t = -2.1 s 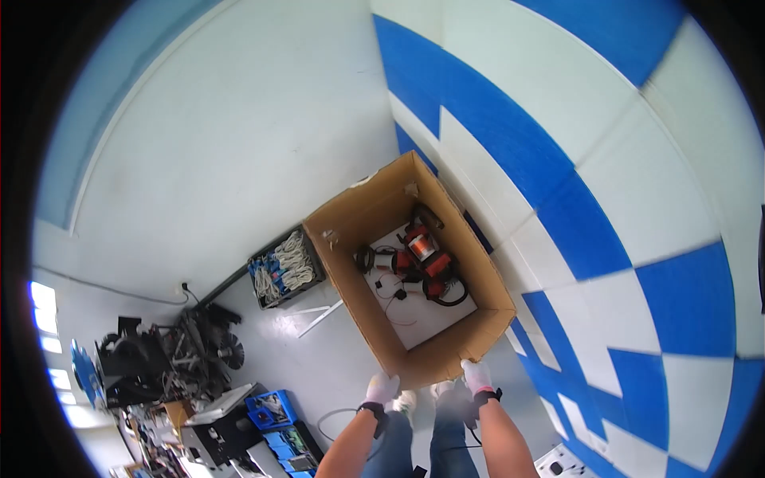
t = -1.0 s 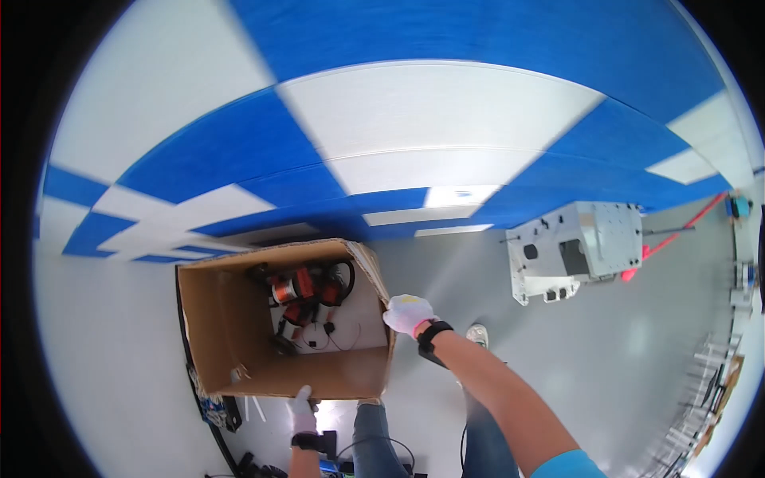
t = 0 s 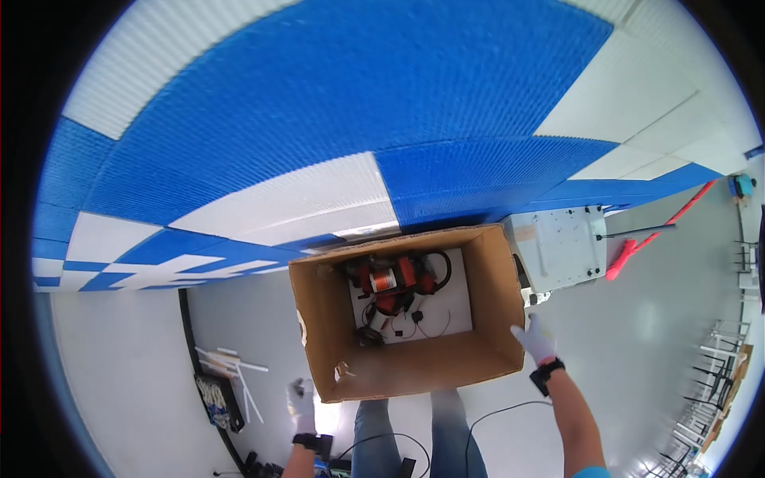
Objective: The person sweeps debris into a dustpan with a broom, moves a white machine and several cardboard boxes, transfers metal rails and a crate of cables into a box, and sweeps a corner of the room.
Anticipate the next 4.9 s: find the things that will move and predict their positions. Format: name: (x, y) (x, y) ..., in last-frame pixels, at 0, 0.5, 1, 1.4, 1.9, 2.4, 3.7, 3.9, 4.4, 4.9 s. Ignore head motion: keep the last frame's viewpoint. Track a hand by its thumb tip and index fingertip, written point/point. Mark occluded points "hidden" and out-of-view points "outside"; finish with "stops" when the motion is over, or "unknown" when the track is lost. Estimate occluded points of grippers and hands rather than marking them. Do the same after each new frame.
large open cardboard box: (406, 311) (420, 314) (412, 298) (381, 312) (298, 317) stops
bunch of white and orange rails: (243, 364) (243, 364) (243, 364) (243, 364) (243, 364) (243, 364) (243, 364) (244, 359) (238, 364) (221, 347)
left hand: (315, 383)/(306, 381) (333, 360)/(324, 341) (335, 355)/(326, 340) (336, 390)/(327, 376) outside (282, 471)/(288, 468) (262, 419)/(261, 418) (268, 405)/(265, 404) (260, 411)/(256, 409) (267, 420)/(260, 415)
right hand: (514, 330)/(531, 319) (449, 374)/(450, 381) (455, 366)/(452, 371) (427, 397)/(437, 400) (327, 417)/(336, 419) (262, 391)/(269, 393) (253, 359)/(257, 352) (262, 359)/(263, 352) (258, 367)/(260, 363) (238, 347)/(239, 342)

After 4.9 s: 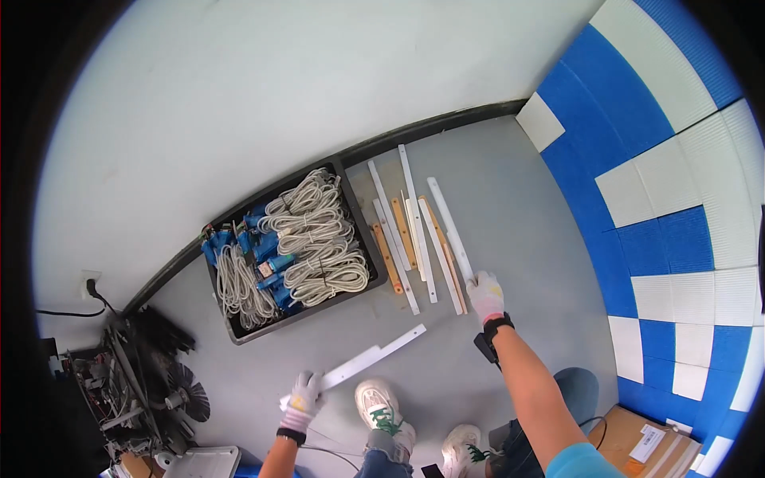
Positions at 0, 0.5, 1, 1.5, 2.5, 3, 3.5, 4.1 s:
pair of white metal rails: (353, 367) (366, 361) (388, 269) (609, 265) hidden hidden hidden hidden
bunch of white and orange rails: (453, 239) (448, 245) (441, 286) (606, 275) (703, 458) hidden hidden hidden
left hand: (322, 394)/(321, 372) (340, 408)/(331, 387) (391, 352)/(389, 327) (543, 325)/(560, 285) (404, 322)/(393, 301) (414, 281)/(389, 263) (406, 271)/(384, 268) (422, 262)/(412, 256)
right hand: (467, 282)/(476, 280) (451, 294)/(469, 279) (415, 338)/(414, 312) (554, 346)/(580, 299) (713, 408)/(720, 400) (531, 278)/(532, 259) (426, 247)/(441, 231) (421, 251)/(437, 237)

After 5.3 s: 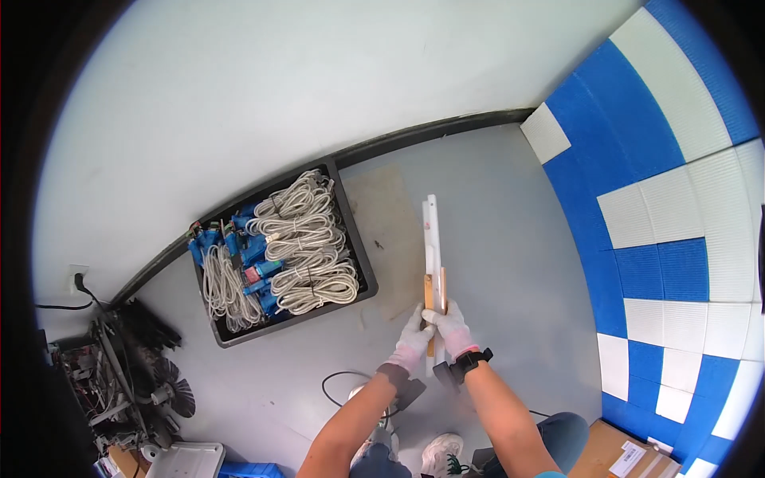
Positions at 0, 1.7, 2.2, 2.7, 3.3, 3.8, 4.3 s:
black crate of coiled cables: (282, 256) (282, 256) (328, 270) (326, 268) (339, 335) (340, 338) (395, 391)
left hand: (433, 324)/(426, 304) (390, 361)/(380, 332) (323, 353)/(325, 350) (324, 337)/(325, 335) (357, 400)/(363, 399) (270, 385)/(267, 380) (285, 435)/(281, 412)
right hand: (426, 313)/(437, 300) outside (676, 448)/(684, 445) (667, 302)/(669, 289) (531, 345)/(525, 330) (434, 324)/(440, 307) (490, 384)/(491, 375)

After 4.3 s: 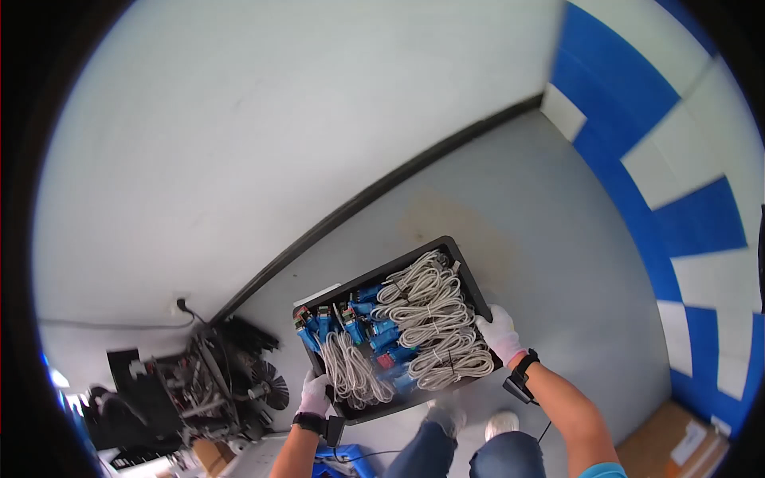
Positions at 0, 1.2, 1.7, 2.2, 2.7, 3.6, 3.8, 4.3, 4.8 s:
black crate of coiled cables: (398, 332) outside hidden hidden (672, 476) outside stops
left hand: (332, 378)/(329, 363) outside unknown
right hand: (478, 320)/(483, 312) outside unknown

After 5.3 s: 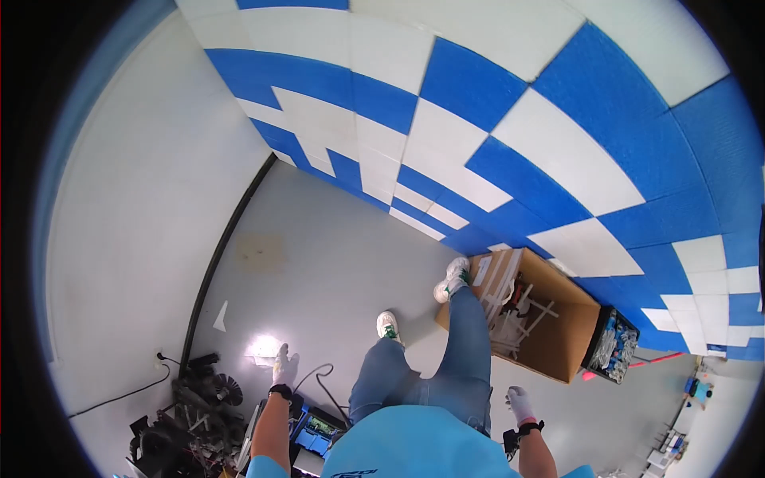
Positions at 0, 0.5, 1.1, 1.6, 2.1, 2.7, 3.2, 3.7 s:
white triangular flat piece: (221, 318) (221, 318) (221, 318) (221, 318) (221, 320) (252, 325) (267, 319) (255, 318)
left hand: (296, 356)/(285, 346) (327, 415)/(318, 414) (255, 337)/(243, 337) (246, 310)/(241, 311) (224, 336)/(226, 338) (254, 328)/(257, 326) (266, 319)/(270, 318) (259, 322)/(260, 321)
right hand: (509, 389)/(507, 389) (491, 302)/(488, 301) (392, 218)/(393, 221) (272, 270)/(271, 266) (232, 304)/(231, 304) (262, 325)/(267, 327) (295, 241)/(296, 229) (269, 256)/(276, 254)

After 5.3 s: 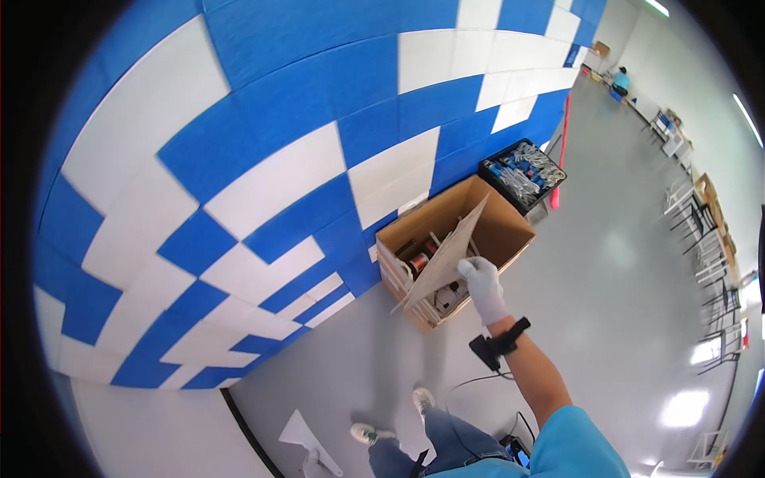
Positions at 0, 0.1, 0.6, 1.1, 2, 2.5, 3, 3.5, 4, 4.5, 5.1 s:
white triangular flat piece: (304, 437) (298, 414) (424, 267) hidden hidden hidden hidden hidden hidden hidden hidden
translucent yellowish plastic sheet: (445, 256) (453, 237) (481, 250) hidden hidden hidden hidden hidden hidden hidden hidden
red broom: (563, 149) (563, 149) (563, 149) (563, 149) (563, 149) (547, 132) (567, 133) (612, 174) (619, 272) (593, 354) (514, 401)
left hand: (309, 455)/(320, 452) (308, 433)/(315, 429) (385, 289)/(386, 293) (430, 256)/(416, 258) (511, 221)/(504, 227) (604, 244)/(600, 256) (631, 249)/(629, 257) (655, 198)/(644, 201) (662, 244)/(660, 242) (652, 293)/(644, 286) (606, 436)/(596, 418)
right hand: (453, 265)/(454, 268) (466, 250)/(473, 251) (570, 375)/(577, 378) (570, 443)/(568, 447) (596, 177)/(594, 177) (548, 111)/(545, 108) (571, 118)/(568, 120) (636, 170)/(629, 174) (642, 260)/(640, 271) (625, 342)/(614, 353) (554, 417)/(557, 417)

